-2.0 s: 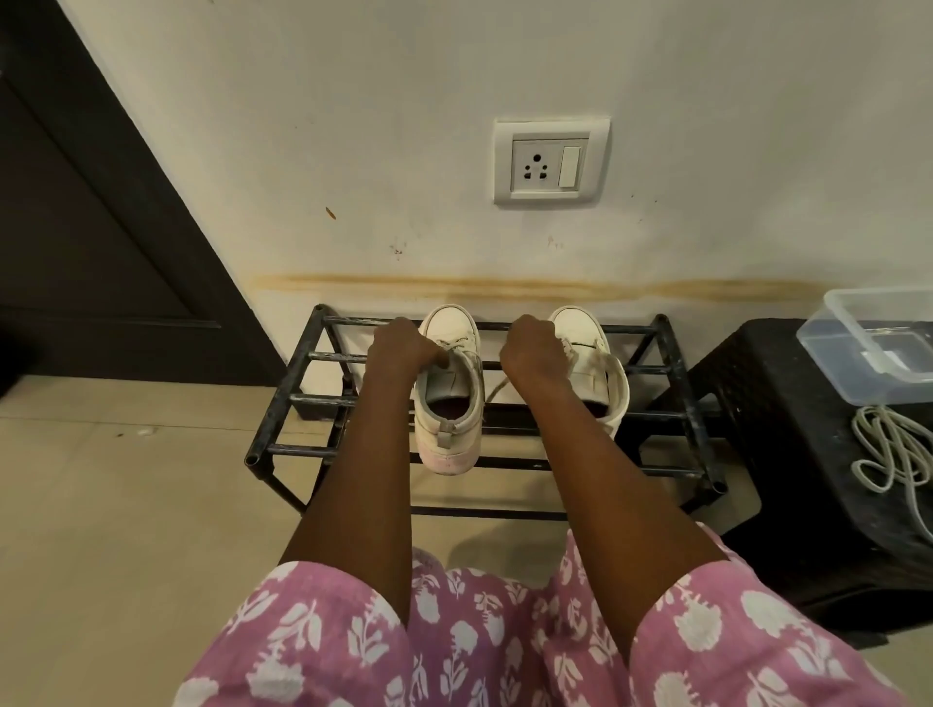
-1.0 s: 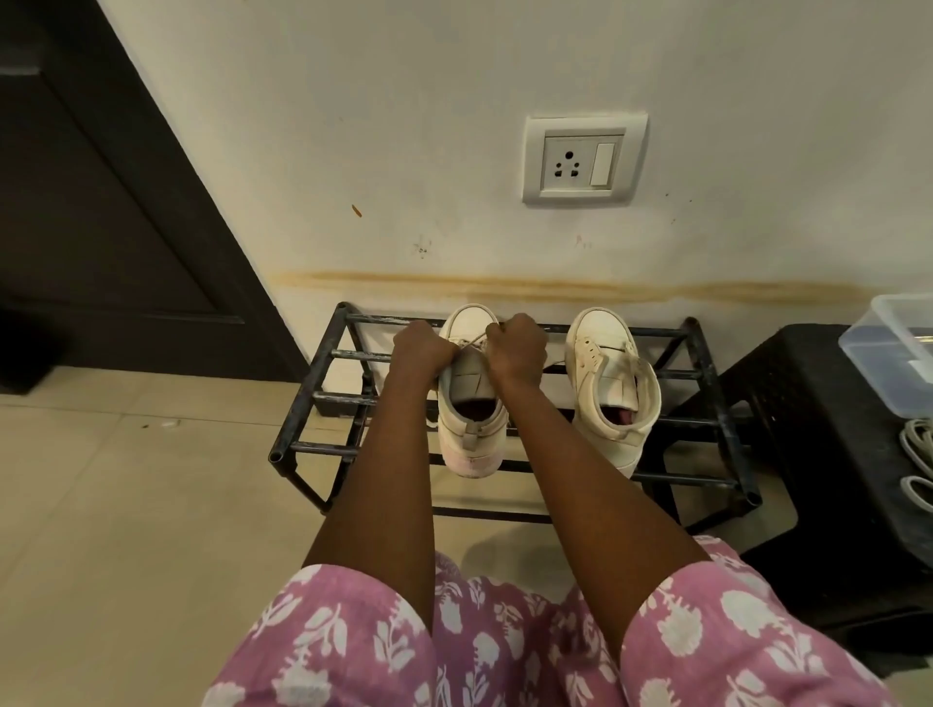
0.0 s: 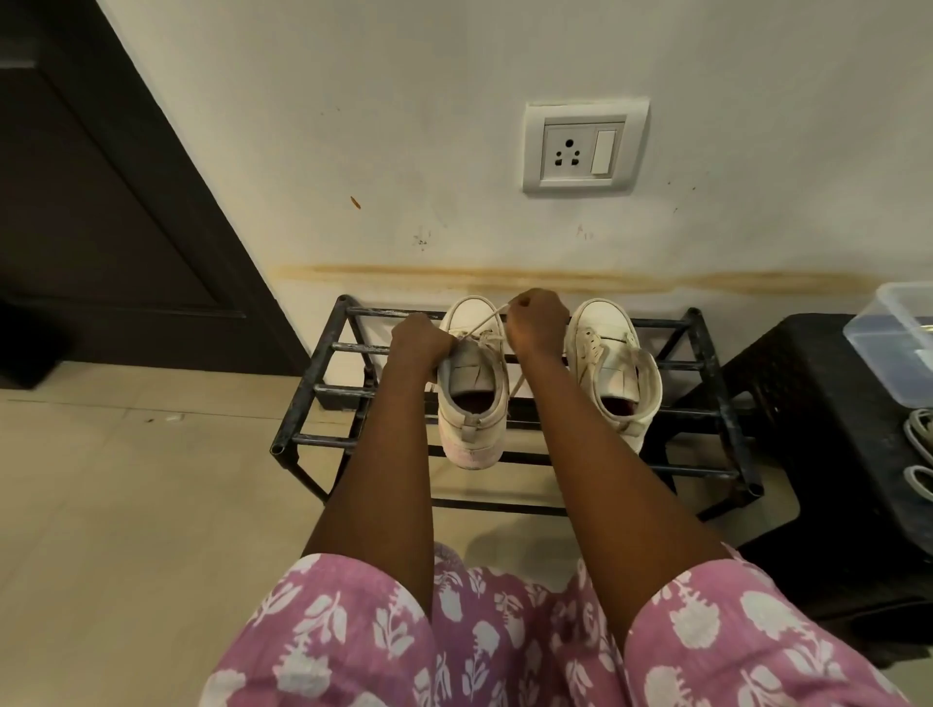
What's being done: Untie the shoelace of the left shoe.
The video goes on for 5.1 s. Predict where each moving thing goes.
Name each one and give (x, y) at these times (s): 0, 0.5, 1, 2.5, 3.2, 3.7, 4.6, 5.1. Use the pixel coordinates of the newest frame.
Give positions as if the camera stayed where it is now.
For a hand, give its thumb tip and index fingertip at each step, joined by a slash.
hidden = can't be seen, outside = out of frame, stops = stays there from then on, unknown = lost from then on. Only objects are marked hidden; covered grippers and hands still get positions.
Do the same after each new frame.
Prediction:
white sneaker with pink heel: (472, 383) (472, 384) (473, 383) (474, 384) (481, 384) (482, 385) (495, 393) (498, 395)
white shoelace: (480, 327) (466, 335) (474, 337) (487, 333) (496, 346) (490, 341) (484, 348) (506, 355)
left hand: (458, 343)/(436, 344) (454, 345)/(438, 345) (455, 344)/(438, 342) (452, 345)/(436, 344) (462, 334)/(465, 325) (461, 329)/(451, 329) (456, 341)/(468, 339) (501, 346)/(487, 333)
right hand: (525, 305)/(507, 316) (475, 324)/(477, 316) (495, 316)/(501, 319) (546, 307)/(554, 304) (544, 338)/(541, 334) (482, 341)/(488, 346) (517, 359)/(523, 360) (516, 354)/(520, 359)

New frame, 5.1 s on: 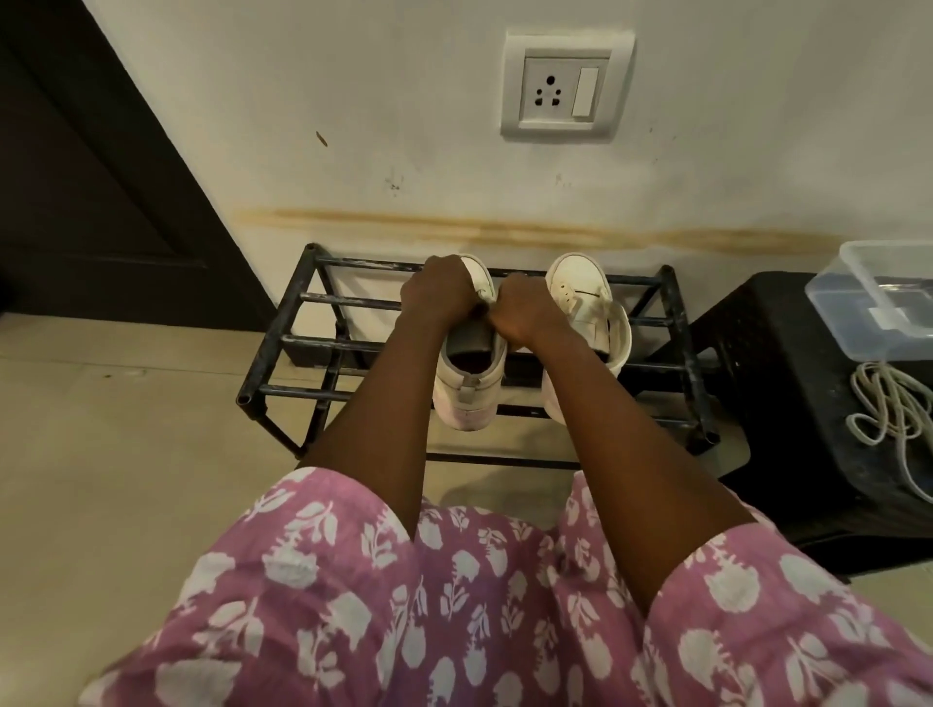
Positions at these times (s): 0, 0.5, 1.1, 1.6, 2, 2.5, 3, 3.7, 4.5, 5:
white shoelace: (478, 306) (443, 293) (478, 298) (438, 291) (451, 296) (454, 291) (435, 309) (478, 300) (452, 298) (475, 295)
left hand: (473, 296)/(460, 283) (392, 268)/(382, 271) (473, 297)/(462, 285) (368, 261)/(366, 257) (452, 279)/(459, 268) (442, 275)/(439, 285) (373, 272)/(374, 274) (467, 287)/(451, 277) (452, 280)/(464, 270) (475, 284)/(454, 274)

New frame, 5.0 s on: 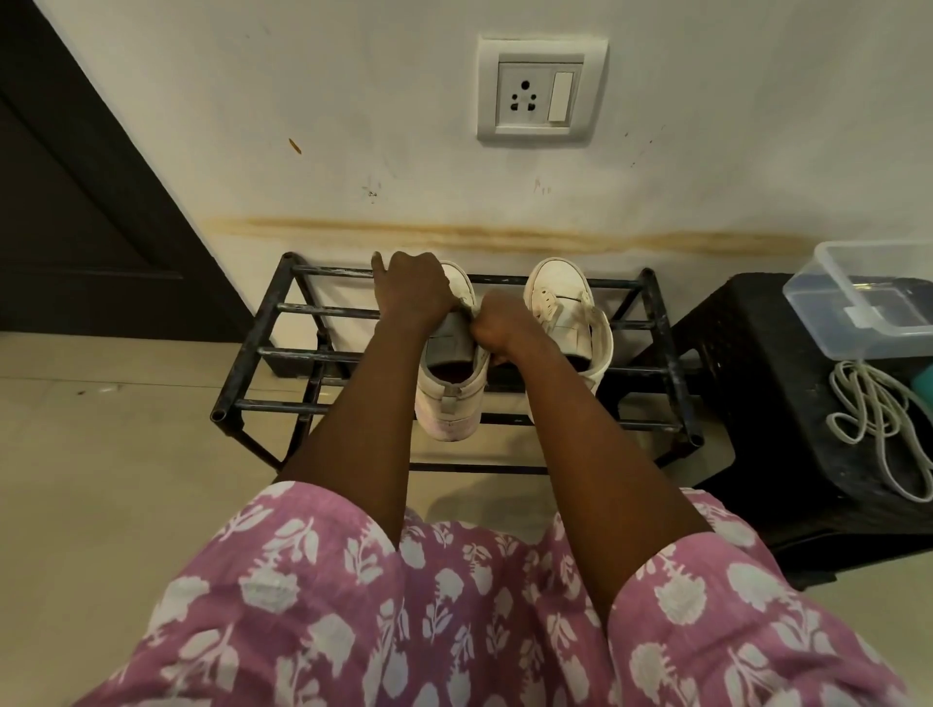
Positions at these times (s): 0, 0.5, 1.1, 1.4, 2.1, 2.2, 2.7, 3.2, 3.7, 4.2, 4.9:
white shoelace: (456, 303) (417, 300) (461, 305) (445, 291) (461, 306) (458, 305) (427, 303) (412, 299) (456, 304) (423, 309) (421, 310)
left hand: (456, 293)/(435, 282) (373, 243)/(370, 250) (459, 297)/(446, 282) (422, 271)/(421, 269) (448, 310)/(446, 303) (448, 307)/(437, 296) (415, 270)/(403, 286) (331, 244)/(322, 254) (452, 305)/(445, 301) (413, 296)/(397, 305) (439, 305)/(417, 318)
right hand: (472, 318)/(473, 318) (470, 320)/(475, 316) (473, 317)/(476, 320) (474, 319)/(479, 314) (471, 320)/(478, 317) (471, 320)/(477, 318) (473, 321)/(478, 315) (471, 321)/(476, 317) (468, 317)/(474, 315) (473, 319)/(476, 312) (456, 289)/(455, 282)

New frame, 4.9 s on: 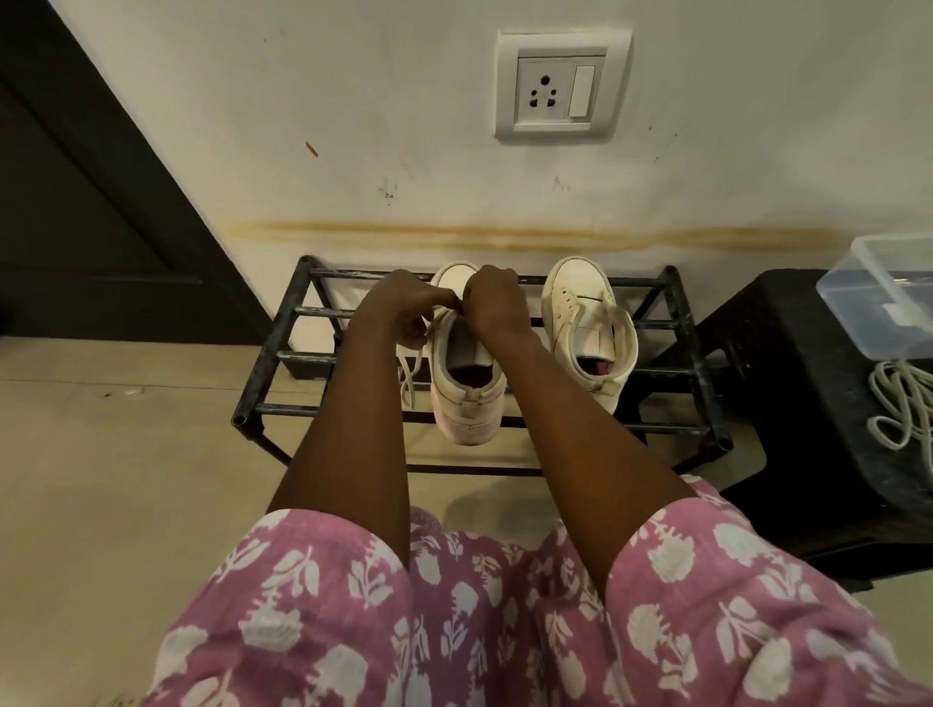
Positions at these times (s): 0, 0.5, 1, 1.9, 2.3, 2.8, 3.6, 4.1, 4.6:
white shoelace: (440, 313) (476, 299) (452, 304) (454, 302) (468, 293) (481, 301) (486, 291) (486, 296) (460, 300)
right hand: (475, 292)/(474, 285) (502, 300)/(499, 292) (467, 290)/(469, 283) (457, 295)/(468, 277) (507, 265)/(513, 260) (495, 278)/(505, 263) (547, 264)/(553, 259) (553, 271)/(557, 267) (470, 291)/(464, 286)

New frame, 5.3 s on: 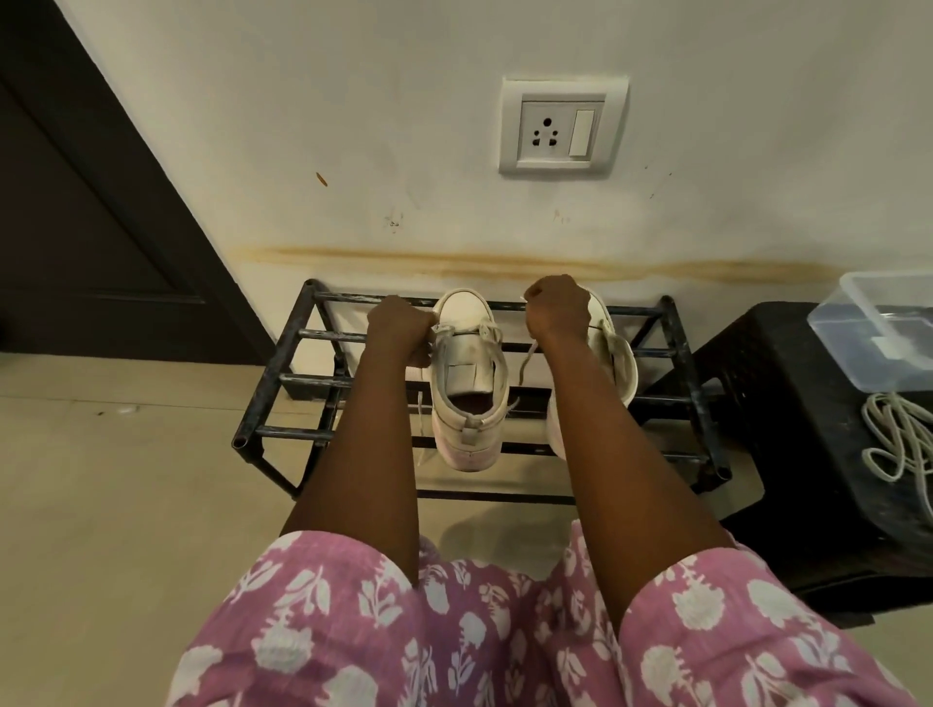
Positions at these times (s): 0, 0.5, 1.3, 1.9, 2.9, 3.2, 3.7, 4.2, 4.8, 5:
white shoelace: (481, 328) (460, 333) (450, 334) (396, 304) (443, 337) (427, 326) (359, 285) (446, 333) (406, 328) (316, 289)
left hand: (435, 323)/(432, 337) (430, 322)/(431, 310) (441, 330)/(438, 336) (306, 278)/(323, 266) (439, 329)/(432, 336) (398, 310)/(398, 311) (269, 262)/(271, 251) (449, 320)/(443, 320) (375, 313)/(363, 320) (302, 292)/(295, 297)
right hand: (546, 296)/(536, 293) (492, 327)/(494, 329) (473, 322)/(487, 336) (476, 325)/(501, 332) (471, 329)/(488, 340) stops

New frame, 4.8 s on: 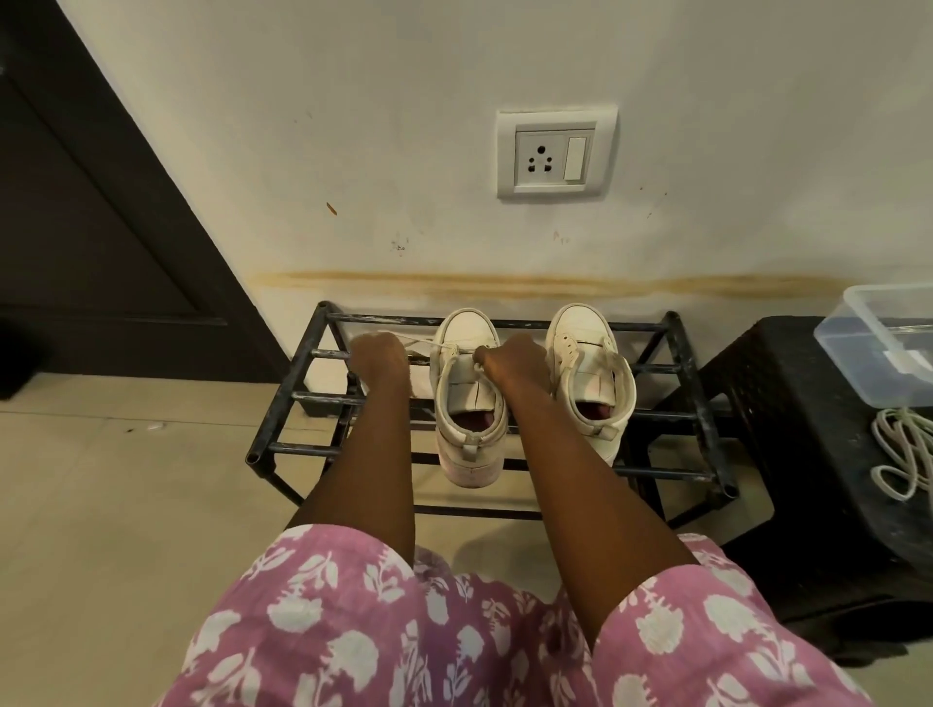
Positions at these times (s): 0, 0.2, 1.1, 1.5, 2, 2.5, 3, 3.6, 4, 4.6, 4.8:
white shoelace: (413, 346) (327, 310) (419, 194) (576, 241) (916, 245) outside outside (920, 430) (928, 424) outside outside
left hand: (383, 332)/(372, 338) (313, 313)/(308, 317) (340, 78)/(362, 89) (554, 242)/(580, 243) (883, 221)/(917, 191) outside (910, 453)/(908, 444) outside/(873, 439) (893, 456)/(890, 446) outside outside
right hand: (477, 352)/(495, 357) (479, 352)/(496, 357) (435, 324)/(429, 330) (587, 217)/(569, 208) outside outside outside outside (927, 465)/(923, 422) outside outside

